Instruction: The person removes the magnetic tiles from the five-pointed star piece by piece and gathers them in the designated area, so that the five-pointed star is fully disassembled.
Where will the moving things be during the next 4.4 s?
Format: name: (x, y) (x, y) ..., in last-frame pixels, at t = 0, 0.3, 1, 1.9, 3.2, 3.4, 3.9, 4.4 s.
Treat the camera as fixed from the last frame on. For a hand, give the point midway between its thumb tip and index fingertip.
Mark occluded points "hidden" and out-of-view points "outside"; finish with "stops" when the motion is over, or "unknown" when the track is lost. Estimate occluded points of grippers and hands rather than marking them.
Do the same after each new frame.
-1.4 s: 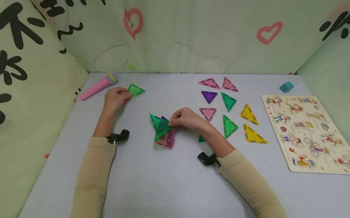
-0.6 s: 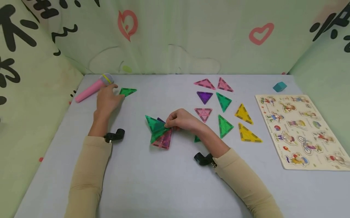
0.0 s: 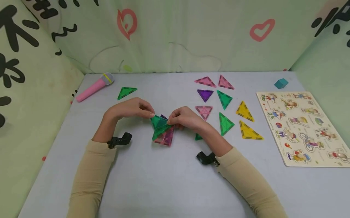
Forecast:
teal triangular magnetic tile: (159, 122) (158, 122) (158, 123) (130, 109) (118, 106) stops
left hand: (158, 115) (159, 116) (159, 116) (129, 106) (162, 117) (165, 118) (161, 118) (161, 117)

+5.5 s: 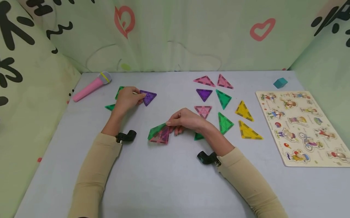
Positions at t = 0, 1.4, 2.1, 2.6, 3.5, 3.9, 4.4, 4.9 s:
green triangular magnetic tile: (155, 130) (155, 128) (153, 127) (151, 124) (120, 125) (117, 126) (113, 127) (113, 127)
pink triangular magnetic tile: (160, 139) (161, 135) (160, 135) (162, 135) (162, 136) (162, 136) (163, 133) (164, 130)
purple triangular magnetic tile: (164, 133) (165, 129) (165, 129) (165, 128) (165, 128) (165, 128) (166, 125) (166, 123)
left hand: (149, 95) (164, 126) (164, 126) (161, 123) (127, 126) (123, 126) (155, 128) (164, 129)
right hand: (172, 125) (173, 120) (172, 121) (173, 121) (173, 122) (173, 122) (175, 119) (176, 117)

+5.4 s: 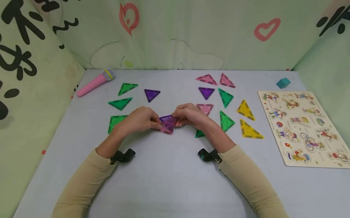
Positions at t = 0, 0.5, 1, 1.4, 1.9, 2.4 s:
pink triangular magnetic tile: (166, 129) (161, 130) (152, 133) (135, 138) (130, 140) (130, 140)
purple triangular magnetic tile: (168, 121) (168, 121) (167, 122) (163, 121) (153, 116) (150, 116)
left hand: (166, 128) (160, 130) (149, 133) (131, 139) (125, 139) (128, 140)
right hand: (177, 116) (177, 116) (177, 117) (173, 116) (164, 113) (160, 112)

